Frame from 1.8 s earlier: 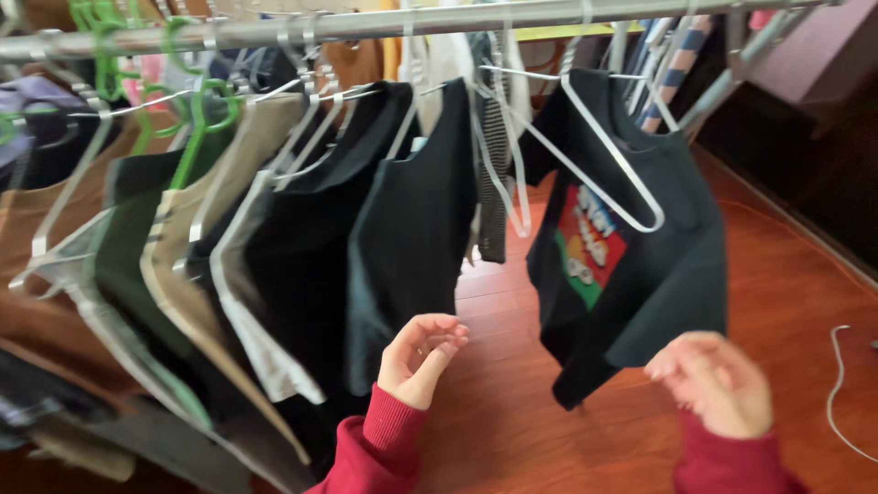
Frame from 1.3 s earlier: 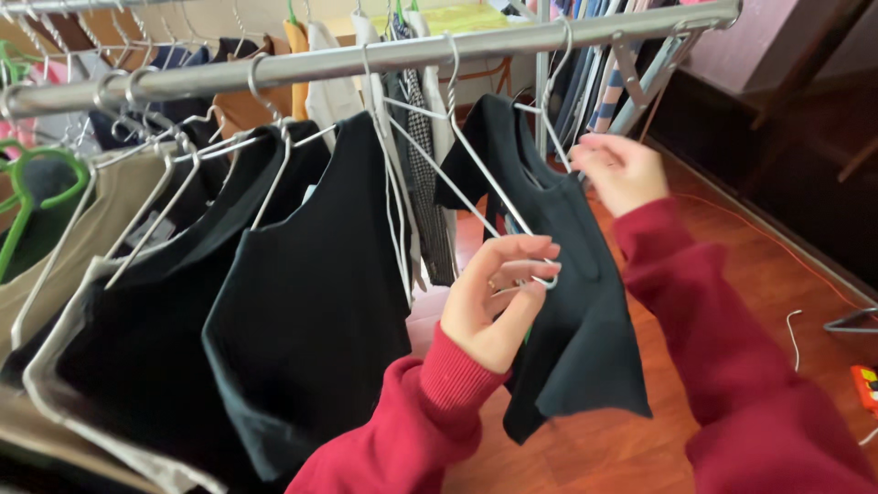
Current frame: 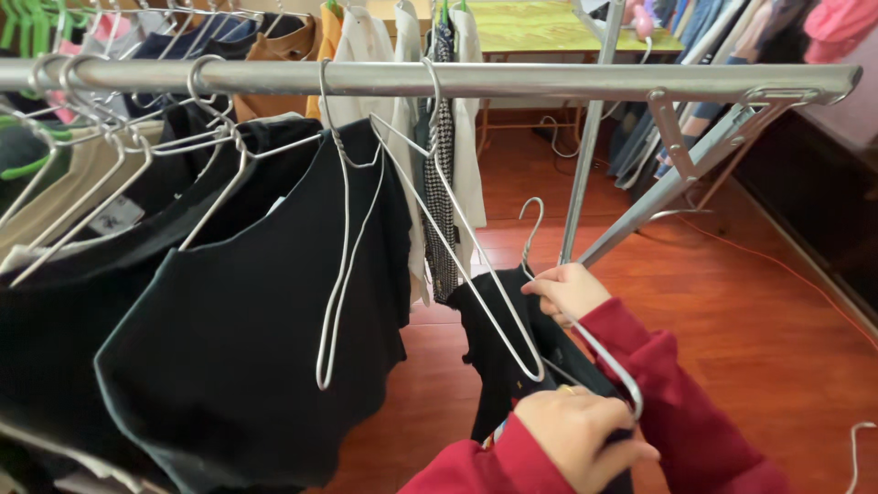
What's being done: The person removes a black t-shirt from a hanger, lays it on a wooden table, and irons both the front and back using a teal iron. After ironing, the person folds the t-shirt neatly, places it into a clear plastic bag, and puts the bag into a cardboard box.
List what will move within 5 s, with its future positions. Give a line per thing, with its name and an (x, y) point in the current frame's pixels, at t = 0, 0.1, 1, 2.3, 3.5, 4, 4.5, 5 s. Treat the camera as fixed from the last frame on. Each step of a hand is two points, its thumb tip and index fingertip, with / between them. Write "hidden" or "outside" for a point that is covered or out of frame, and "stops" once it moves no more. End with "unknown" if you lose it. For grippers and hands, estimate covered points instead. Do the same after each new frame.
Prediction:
black printed t-shirt: (514, 350) (517, 365) (458, 469) outside outside outside outside outside
white wire hanger: (565, 327) (579, 337) (550, 236) hidden hidden hidden hidden hidden
left hand: (656, 451)/(624, 435) (630, 430)/(603, 414) (440, 418)/(438, 433) outside outside unknown
right hand: (530, 287)/(522, 293) (541, 291)/(533, 307) (577, 204)/(559, 203) outside outside outside outside outside

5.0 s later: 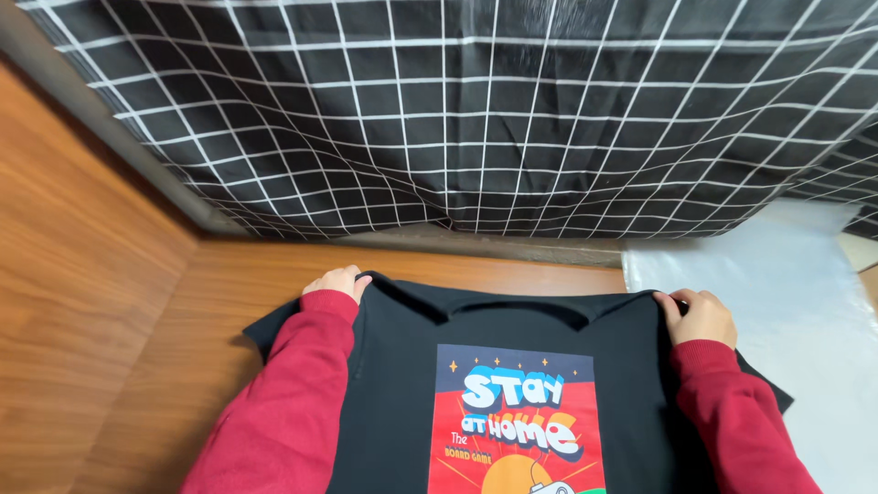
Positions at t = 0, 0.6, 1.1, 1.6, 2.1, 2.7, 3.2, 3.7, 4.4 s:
black printed t-shirt: (514, 419) (513, 410) (481, 482) stops
teal and white iron: outside outside outside outside outside (303, 374) (225, 395) (197, 413) (281, 390)
left hand: (368, 274)/(355, 283) (289, 340)/(287, 334) (253, 406)/(239, 387) outside outside (322, 295)/(328, 330) (223, 312)/(241, 346) (243, 335)/(267, 339) (295, 382)/(285, 352)
right hand: (660, 292)/(670, 304) (745, 385)/(740, 376) (650, 388)/(650, 363) (422, 383)/(423, 358) (427, 377)/(427, 356) (426, 382)/(424, 361) (431, 380)/(430, 361) (216, 443)/(233, 424) (352, 356)/(361, 382)

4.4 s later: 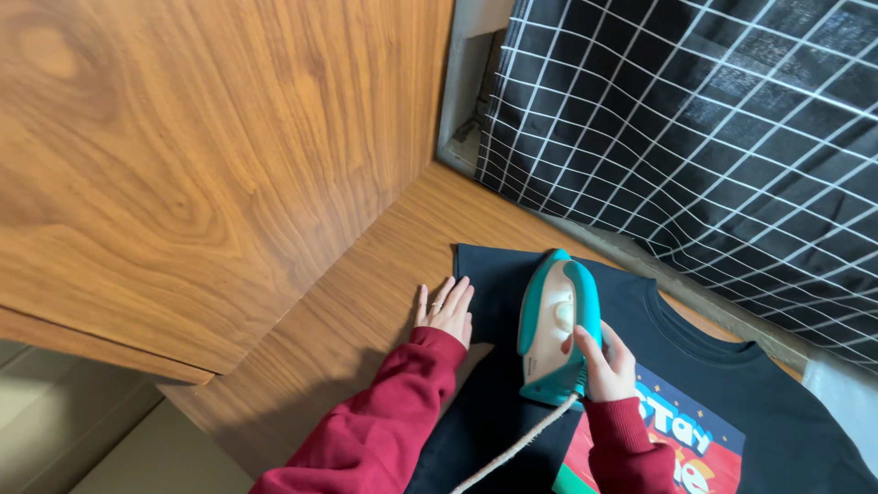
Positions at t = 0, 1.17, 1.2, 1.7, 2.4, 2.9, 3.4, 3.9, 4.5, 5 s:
black printed t-shirt: (672, 439) (672, 439) (672, 439) (672, 439) (672, 439) (672, 439) (672, 439) (526, 406) (521, 400) (521, 400)
teal and white iron: (560, 327) outside outside outside (661, 380) (566, 342) (565, 344) (632, 396) (749, 475) (763, 459)
left hand: (467, 316)/(471, 289) (503, 325)/(494, 293) (517, 329)/(508, 296) outside (677, 354)/(664, 386) (524, 317)/(524, 315) (473, 358)/(507, 331) (389, 307)/(408, 291) (380, 305)/(400, 292) (682, 393)/(668, 377)
right hand: (579, 326)/(569, 350) outside outside outside outside outside (564, 324)/(556, 328) (638, 384)/(630, 399) (783, 470)/(755, 468) (781, 453)/(748, 455)

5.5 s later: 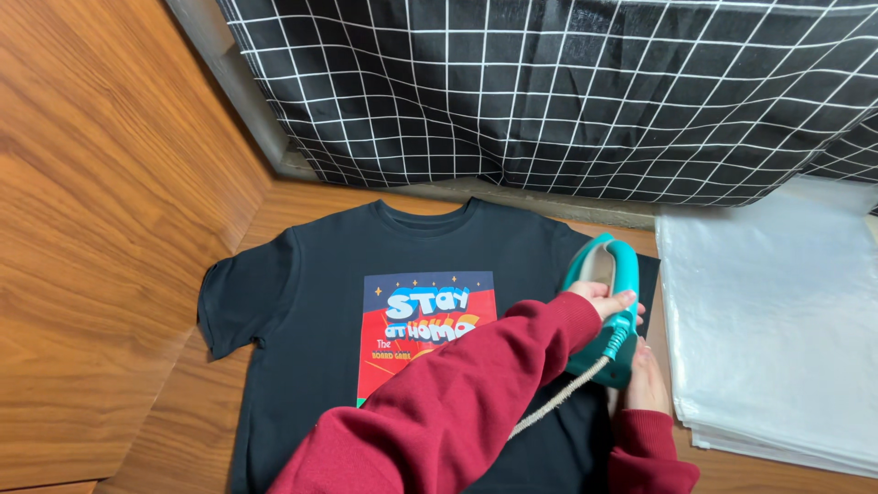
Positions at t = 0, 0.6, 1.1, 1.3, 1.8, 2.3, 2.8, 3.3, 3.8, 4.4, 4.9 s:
teal and white iron: (604, 302) (575, 299) (384, 379) (267, 432) (333, 422) (529, 470) outside (540, 475) (414, 412) (281, 386) (231, 406)
left hand: (635, 293)/(637, 302) (357, 381)/(365, 368) (275, 403)/(276, 371) (263, 394)/(272, 362) (259, 404)/(274, 366) (252, 377)/(263, 366) (319, 358)/(316, 332) (593, 485)/outside (437, 384)/(438, 401) (249, 378)/(261, 371) (230, 436)/(246, 406)
right hand: (646, 348)/(628, 334) (612, 280)/(613, 277) (394, 377)/(402, 395) (270, 427)/(283, 434) (335, 415)/(344, 420) (547, 460)/(554, 465) (558, 490)/outside outside outside (526, 489)/(543, 476) (235, 376)/(236, 391)

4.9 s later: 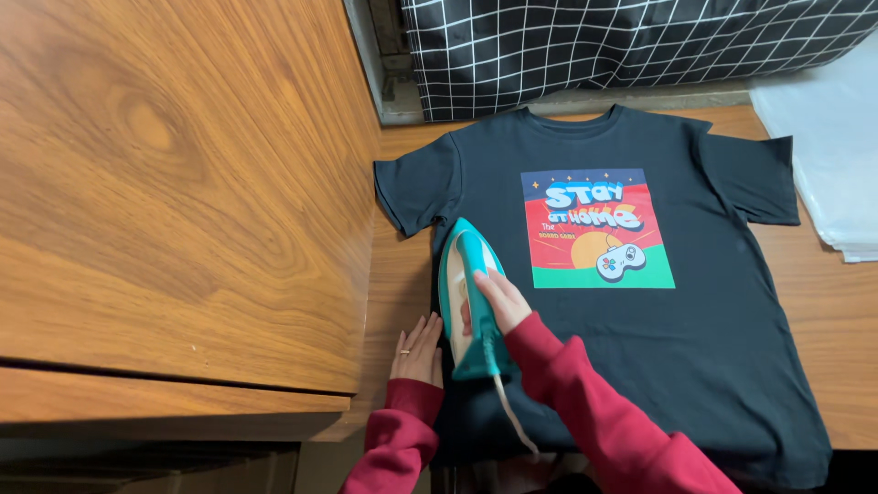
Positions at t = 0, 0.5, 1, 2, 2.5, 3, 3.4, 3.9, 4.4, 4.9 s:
teal and white iron: (473, 299) (498, 387) (727, 399) (772, 401) (528, 396) (504, 393) (772, 375) outside outside outside
left hand: (432, 350)/(441, 321) (434, 347)/(440, 322) (432, 347)/(441, 323) (842, 439)/(817, 421) (522, 427)/(516, 398) (527, 426)/(515, 397) (872, 483)/(852, 440) (695, 388)/(687, 366) (497, 353)/(485, 331) (514, 305)/(490, 272)
right hand: (475, 271)/(469, 289) (505, 391)/(503, 373) (774, 389)/(744, 394) (822, 418)/(788, 409) (800, 403)/(804, 406) (814, 399)/(804, 400) (803, 401)/(787, 377) outside outside (725, 319)/(734, 293)

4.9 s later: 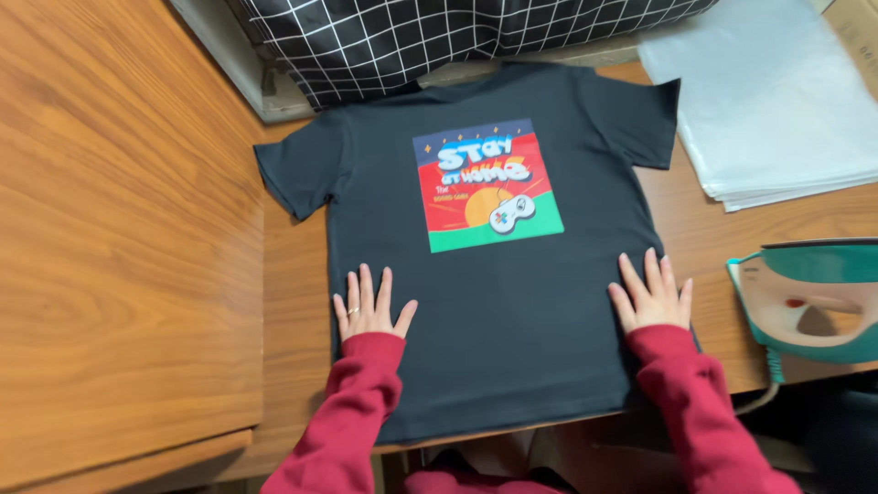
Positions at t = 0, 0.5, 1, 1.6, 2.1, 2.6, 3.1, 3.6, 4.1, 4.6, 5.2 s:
black printed t-shirt: (491, 233) (485, 214) stops
teal and white iron: (812, 299) (812, 299) (848, 291) (471, 368) (380, 387) (603, 357) (670, 360) (664, 359) (508, 365) (371, 394) (578, 301)
left hand: (413, 304)/(388, 273) (380, 292)/(375, 269) (342, 352)/(331, 326) (341, 350)/(345, 323) (349, 354)/(349, 320) (344, 358)/(347, 323) (383, 331)/(393, 305) (714, 376)/(712, 369) (529, 383)/(536, 381) (362, 407)/(380, 384) (618, 364)/(601, 339)
right hand: (614, 286)/(622, 258) (663, 284)/(682, 271) (789, 324)/(825, 323) (483, 333)/(477, 341) (373, 361)/(393, 315) (627, 324)/(646, 291) (696, 326)/(719, 298) (744, 315)/(707, 309) (683, 324)/(668, 326) (678, 322)/(671, 326) (636, 319)/(606, 308)

